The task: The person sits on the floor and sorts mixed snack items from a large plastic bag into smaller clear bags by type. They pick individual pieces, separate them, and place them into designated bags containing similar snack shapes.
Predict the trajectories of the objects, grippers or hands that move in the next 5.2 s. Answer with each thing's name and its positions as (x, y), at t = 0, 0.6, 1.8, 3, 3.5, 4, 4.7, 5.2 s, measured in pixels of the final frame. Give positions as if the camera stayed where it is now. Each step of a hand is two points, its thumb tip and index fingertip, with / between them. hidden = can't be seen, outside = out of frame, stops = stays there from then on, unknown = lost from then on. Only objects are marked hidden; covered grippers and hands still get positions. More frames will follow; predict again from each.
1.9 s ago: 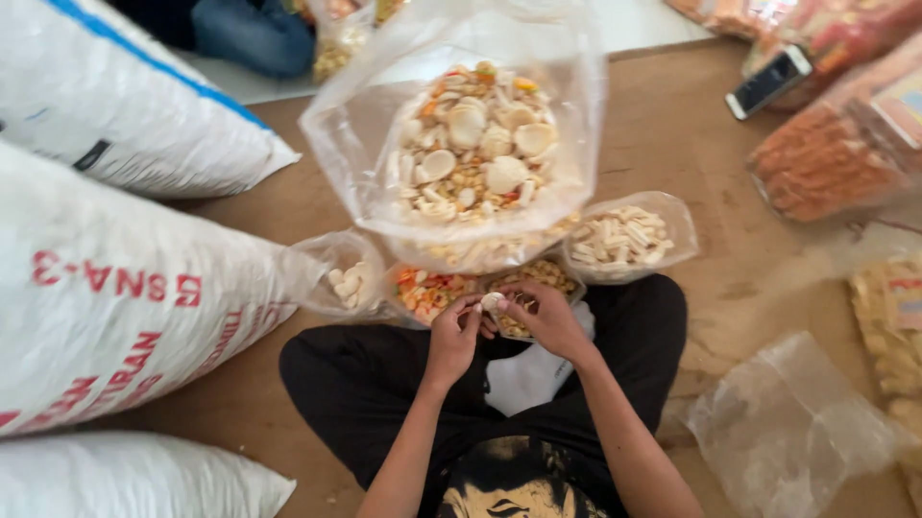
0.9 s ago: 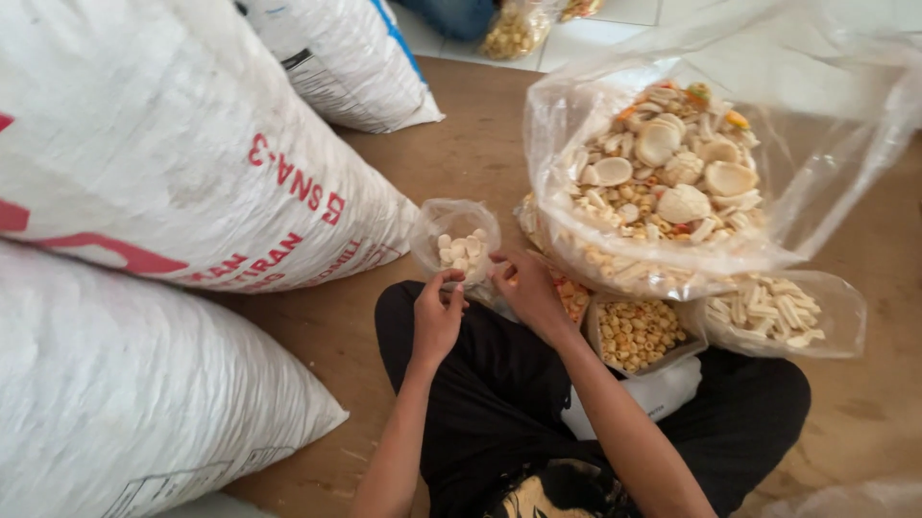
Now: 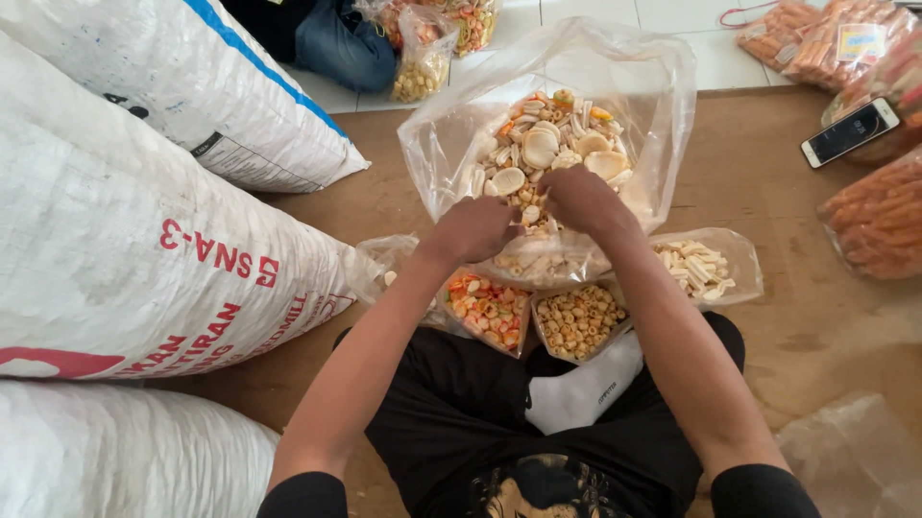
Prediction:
left hand: (516, 229)/(513, 228) (494, 257)/(498, 255) (502, 282)/(499, 260) (562, 348)/(564, 318) (568, 308)/(573, 290) (522, 207)/(524, 209) (528, 198)/(530, 202) (528, 208)/(528, 198)
right hand: (546, 205)/(538, 199) (542, 197)/(542, 198) (543, 213)/(542, 199) (589, 333)/(587, 317) (581, 277)/(583, 260) (547, 212)/(547, 212) (550, 209)/(549, 204) (551, 221)/(556, 206)

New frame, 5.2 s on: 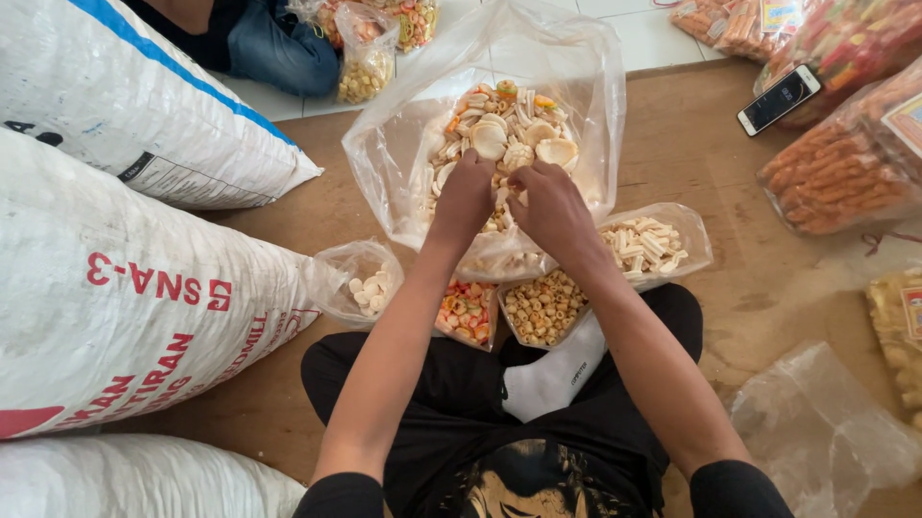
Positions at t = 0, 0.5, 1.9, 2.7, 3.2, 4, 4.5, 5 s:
left hand: (485, 191)/(484, 181) (561, 316)/(559, 298) (514, 201)/(514, 194) (473, 175)/(478, 185) (475, 184)/(478, 190) (477, 186)/(475, 183) (498, 181)/(483, 178) (555, 331)/(550, 318)
right hand: (507, 200)/(511, 185) (571, 295)/(570, 280) (521, 230)/(521, 216) (496, 168)/(494, 171) (490, 180)/(496, 178) (491, 182)/(494, 178) (512, 178)/(509, 165) (559, 286)/(563, 275)

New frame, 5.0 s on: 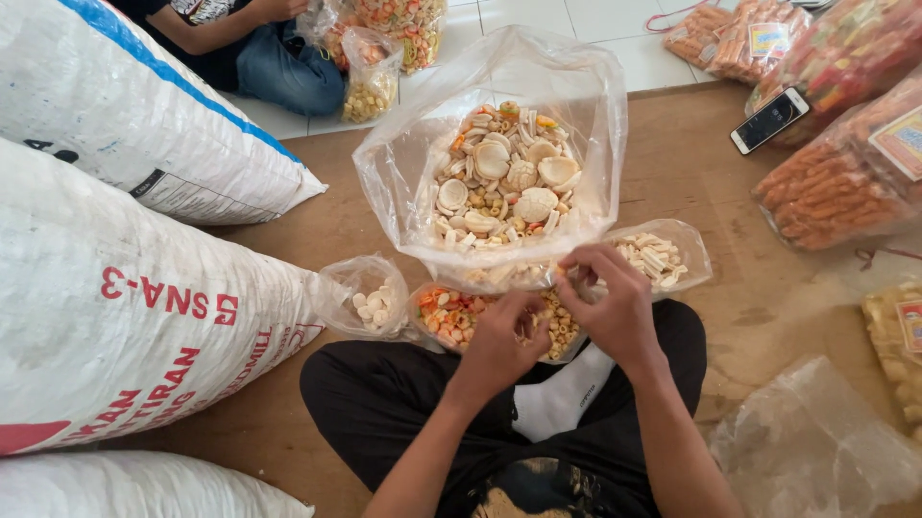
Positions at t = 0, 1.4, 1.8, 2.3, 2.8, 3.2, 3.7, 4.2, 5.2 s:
left hand: (552, 323)/(547, 310) (510, 233)/(514, 222) (476, 196)/(481, 202) (475, 197)/(476, 201) (511, 226)/(508, 215) (539, 326)/(538, 311) (541, 331)/(540, 311) (522, 287)/(516, 275) (463, 196)/(469, 208)
right hand: (556, 278)/(559, 267) (535, 254)/(531, 239) (501, 214)/(501, 214) (494, 213)/(496, 210) (512, 237)/(510, 224) (556, 317)/(556, 301) (553, 320)/(554, 308) (533, 291)/(534, 284) (482, 203)/(485, 205)

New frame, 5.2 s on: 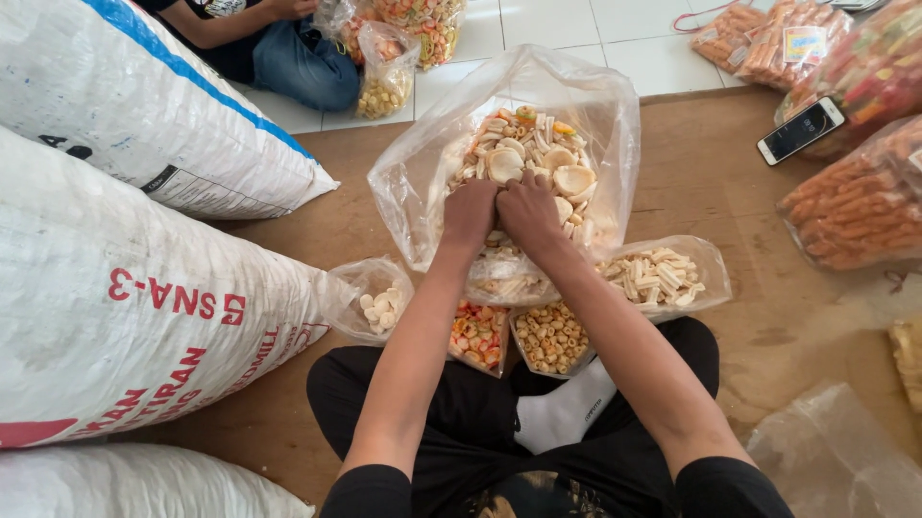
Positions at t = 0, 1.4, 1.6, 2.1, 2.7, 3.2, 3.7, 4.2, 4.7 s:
left hand: (487, 196)/(492, 208) (488, 191)/(500, 184) (485, 188)/(491, 196) (497, 150)/(509, 145) (491, 135)/(498, 135) (506, 125)/(505, 120) (522, 144)/(521, 138) (514, 158)/(516, 150) (490, 325)/(490, 314)
right hand: (505, 204)/(508, 206) (529, 148)/(520, 143) (527, 153)/(523, 150) (519, 163)/(520, 164) (511, 164)/(514, 163) (516, 170)/(517, 167) (517, 171)/(521, 164) (537, 174)/(535, 153) (553, 331)/(551, 311)

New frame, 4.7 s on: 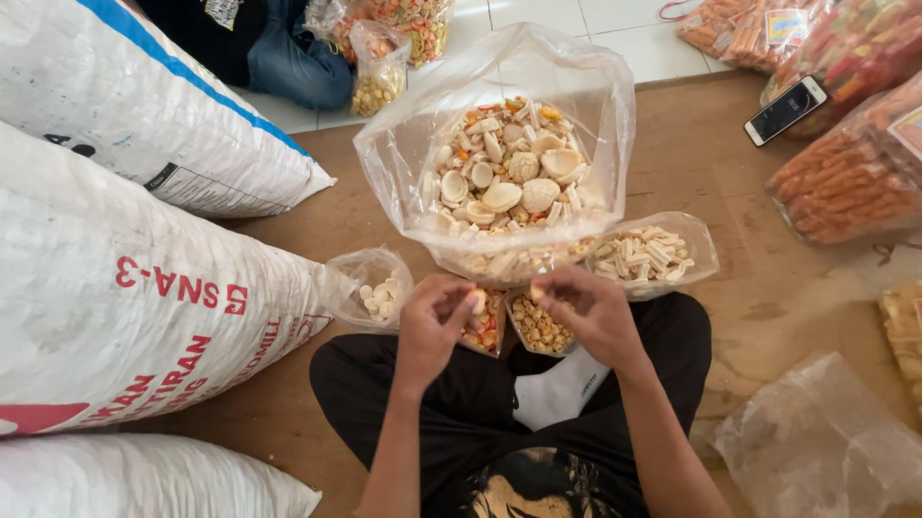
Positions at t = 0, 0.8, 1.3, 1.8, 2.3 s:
small pale snack piece: (477, 299) (451, 333) hidden hidden hidden
left hand: (475, 297)/(475, 287) (461, 334)/(461, 318) (486, 231)/(496, 223) (487, 276)/(496, 275) (490, 253)/(487, 235)
right hand: (534, 301)/(532, 281) (559, 326)/(549, 307) (517, 235)/(509, 233) (526, 277)/(521, 277) (525, 273)/(526, 251)

